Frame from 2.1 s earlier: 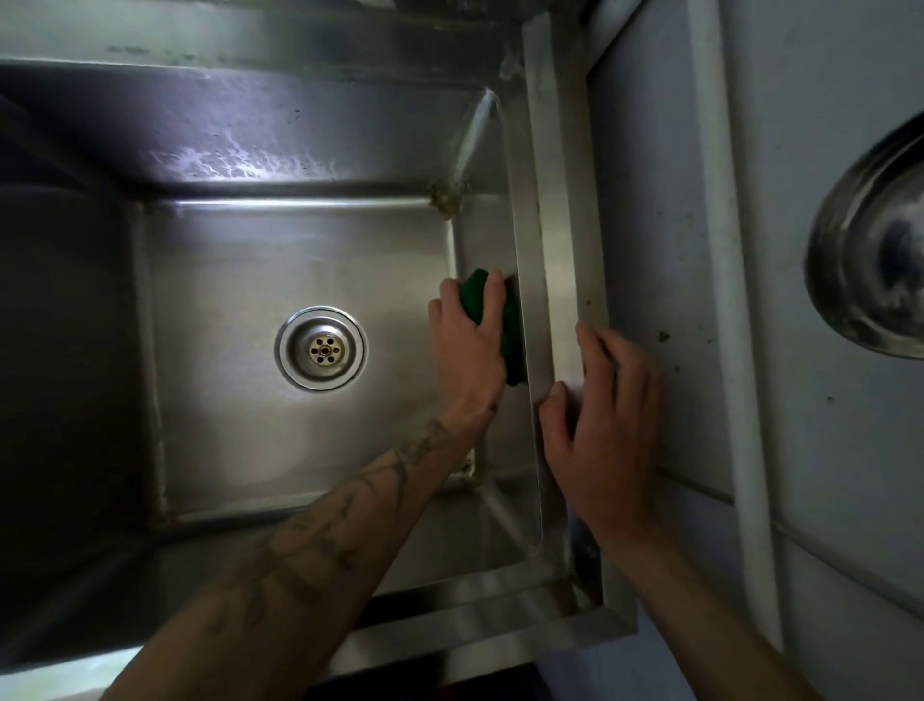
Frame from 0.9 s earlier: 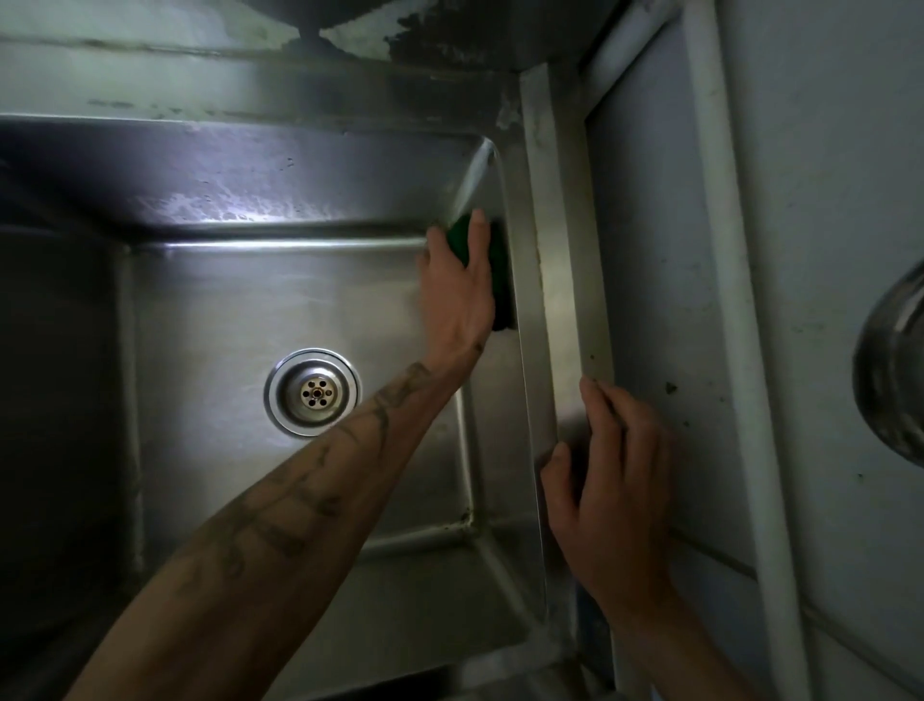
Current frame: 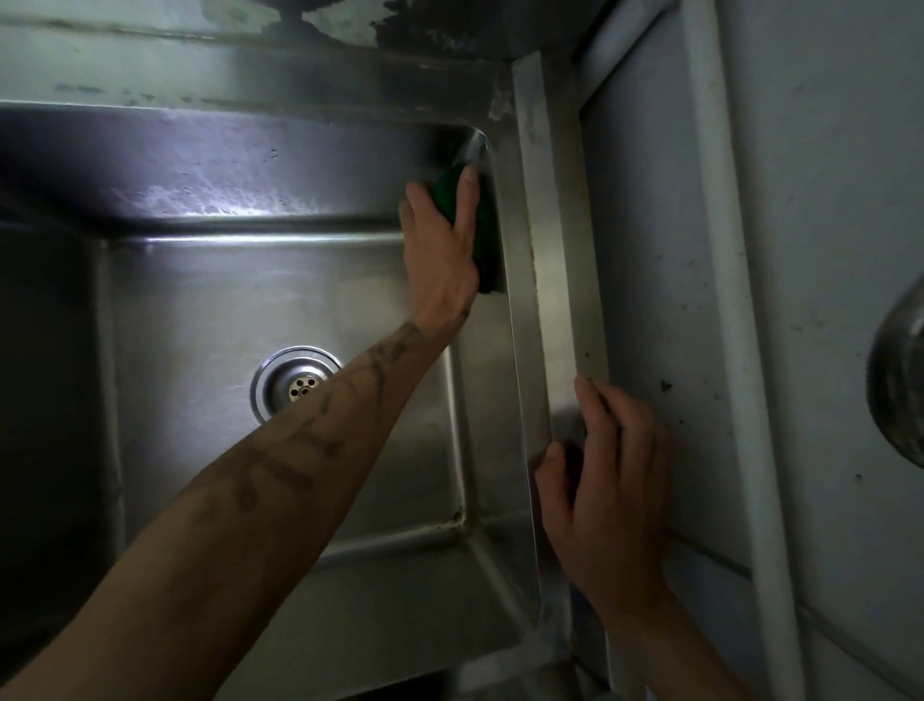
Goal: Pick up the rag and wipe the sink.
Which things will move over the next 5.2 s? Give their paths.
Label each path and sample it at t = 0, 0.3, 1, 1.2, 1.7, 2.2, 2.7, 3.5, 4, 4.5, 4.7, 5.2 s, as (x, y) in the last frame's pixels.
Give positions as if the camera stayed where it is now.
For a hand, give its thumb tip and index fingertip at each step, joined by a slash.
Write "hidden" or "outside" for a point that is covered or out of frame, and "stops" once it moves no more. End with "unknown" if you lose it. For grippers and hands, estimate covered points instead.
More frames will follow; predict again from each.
green rag: (465, 221) (470, 211) (450, 233) (469, 220) (552, 182) (551, 145) (556, 237) (590, 367) (577, 327) (602, 556) (595, 508) outside
left hand: (467, 173)/(450, 206) (470, 163)/(456, 193) (446, 195)/(431, 222) (458, 169)/(460, 202) (547, 136)/(541, 75) (607, 170)/(608, 119) (604, 276)/(611, 219) (621, 407)/(626, 336) (618, 367)/(620, 300) (606, 593)/(641, 522) (613, 548)/(635, 480) outside/(638, 651)
right hand: (560, 442)/(590, 384) (544, 439)/(587, 380) (545, 437)/(589, 372) (543, 438)/(587, 373) (544, 438)/(584, 373) (545, 438)/(583, 371) (575, 545)/(611, 485) (584, 621)/(621, 561) (587, 622)/(623, 561) (585, 700)/(630, 641) outside/(628, 641) outside/(669, 665)

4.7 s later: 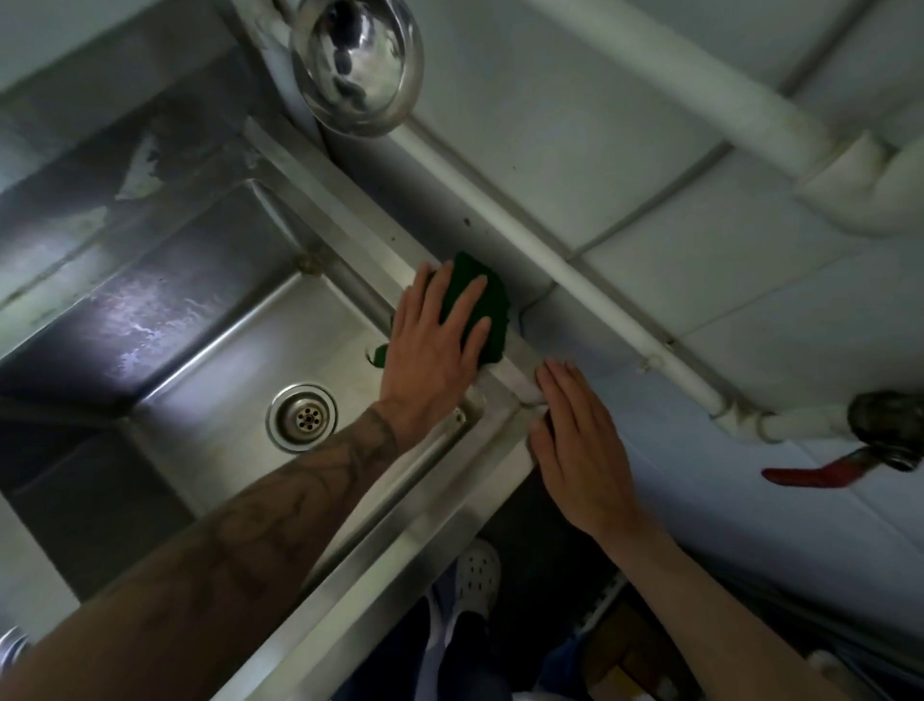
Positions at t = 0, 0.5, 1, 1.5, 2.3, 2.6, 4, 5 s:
green rag: (459, 312) (512, 408) (478, 447) (454, 487) (464, 483) (421, 509) outside (18, 602)
left hand: (480, 322)/(474, 281) (527, 420)/(519, 356) (393, 545)/(364, 498) (378, 562)/(362, 512) (293, 651)/(279, 586) (285, 658)/(269, 595) outside outside
right hand: (542, 418)/(549, 371) (537, 396)/(538, 348) (474, 458)/(480, 417) (435, 488)/(441, 440) (441, 472)/(447, 431) (418, 497)/(418, 461) outside outside

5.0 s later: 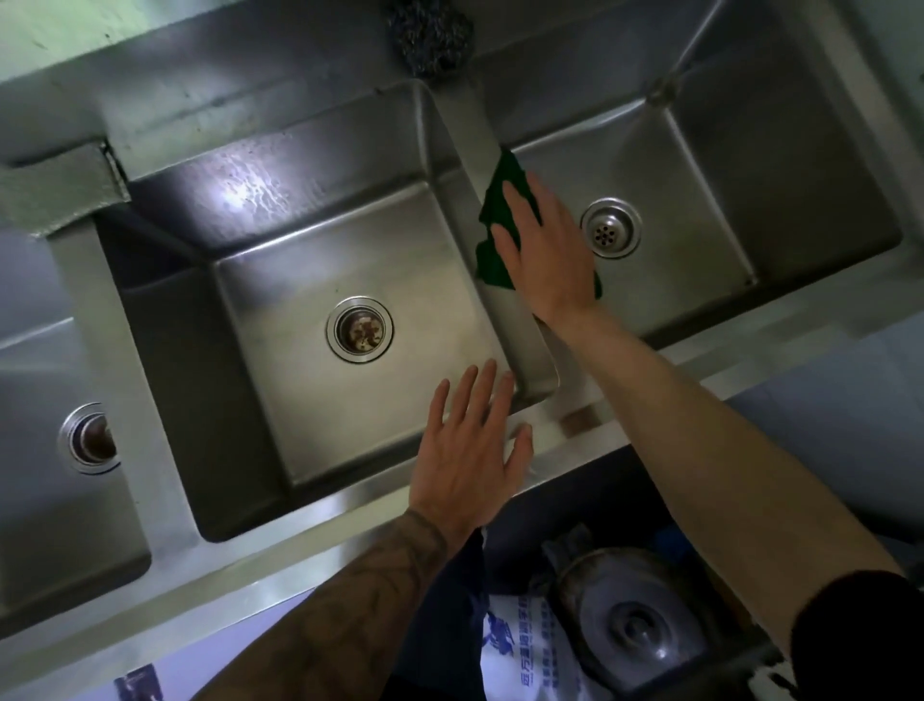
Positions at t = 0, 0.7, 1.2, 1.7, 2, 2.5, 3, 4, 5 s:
green rag: (520, 231) (499, 200) (480, 154) (480, 146) (479, 145) (574, 387) (592, 404) (460, 474) (338, 524)
left hand: (521, 425)/(500, 376) (522, 428)/(500, 378) (522, 428)/(500, 380) (522, 431)/(500, 383) (523, 430)/(500, 382) (505, 429)/(493, 382) (460, 440)/(447, 404) (335, 496)/(335, 451) (193, 547)/(176, 494)
right hand: (500, 225)/(514, 188) (483, 197)/(500, 160) (462, 141)/(476, 106) (455, 139)/(471, 103) (453, 142)/(466, 107) (565, 412)/(556, 378) (567, 413)/(579, 373) (443, 463)/(458, 429) (314, 521)/(342, 481)

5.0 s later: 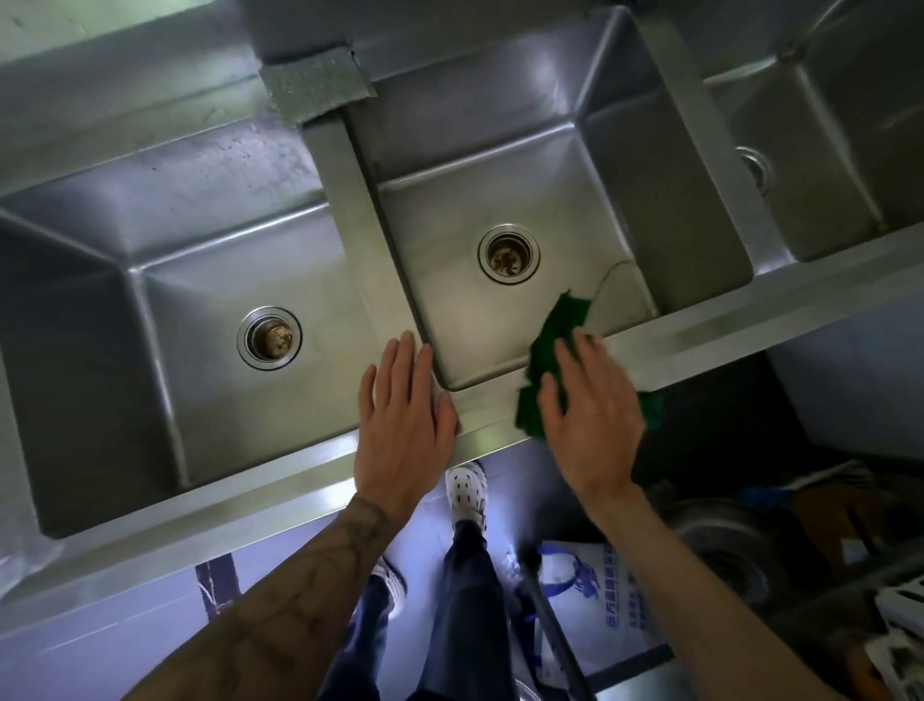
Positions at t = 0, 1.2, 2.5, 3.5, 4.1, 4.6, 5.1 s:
green rag: (569, 376) (421, 357) (348, 183) (438, 416) (311, 484) (286, 487) (249, 502)
left hand: (435, 392)/(415, 348) (378, 417)/(363, 387) (387, 419)/(371, 390) (361, 425)/(362, 404) (238, 469)/(233, 442) (177, 487)/(171, 461) (99, 523)/(77, 502)
right hand: (552, 369)/(568, 342) (393, 338)/(414, 296) (317, 178)/(330, 135) (426, 443)/(425, 409) (281, 486)/(281, 449) (260, 492)/(262, 452) (224, 513)/(221, 473)

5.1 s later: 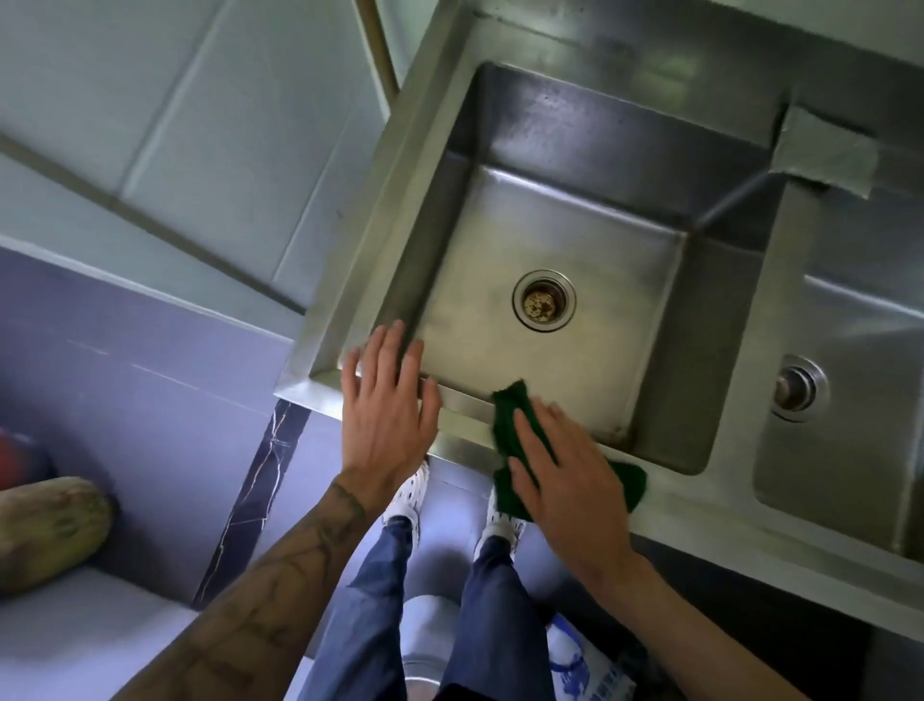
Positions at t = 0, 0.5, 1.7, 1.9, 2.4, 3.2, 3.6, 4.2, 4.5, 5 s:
green rag: (543, 457) (450, 419) (345, 285) (341, 274) (360, 242) (443, 62) (442, 76) (339, 281) (302, 321) (326, 333)
left hand: (419, 376)/(407, 344) (348, 358)/(322, 320) (289, 346)/(306, 354) (299, 345)/(294, 352) (313, 329)/(283, 335) (312, 331)/(289, 342) (312, 327)/(292, 340) (305, 332)/(293, 332) (288, 348)/(295, 338) (290, 348)/(287, 349)
right hand: (520, 450)/(528, 412) (425, 427)/(429, 384) (314, 279)/(301, 247) (313, 272)/(301, 246) (331, 238)/(320, 213) (422, 38)/(416, 26) (424, 56)/(415, 42) (325, 272)/(317, 251) (309, 337)/(297, 288) (373, 367)/(360, 340)

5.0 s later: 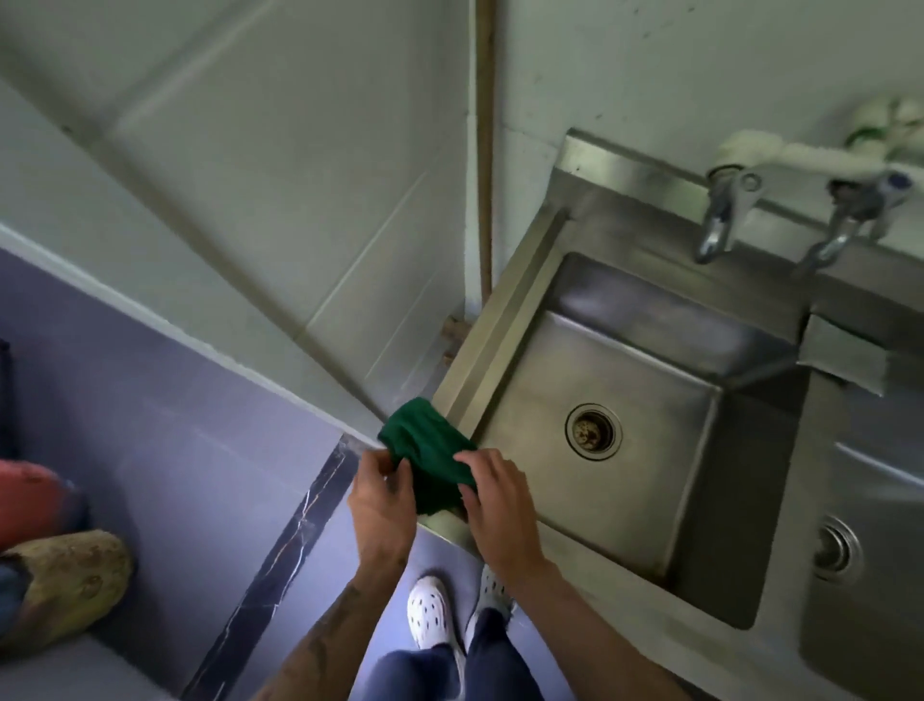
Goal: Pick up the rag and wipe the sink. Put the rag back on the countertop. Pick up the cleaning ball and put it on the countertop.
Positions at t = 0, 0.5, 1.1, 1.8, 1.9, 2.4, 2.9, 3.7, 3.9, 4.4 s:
green rag: (429, 452) (512, 586) outside hidden hidden outside outside hidden hidden hidden
left hand: (399, 463)/(397, 463) (489, 533)/(498, 516) outside unknown
right hand: (463, 486)/(456, 461) (532, 631)/(541, 605) outside unknown

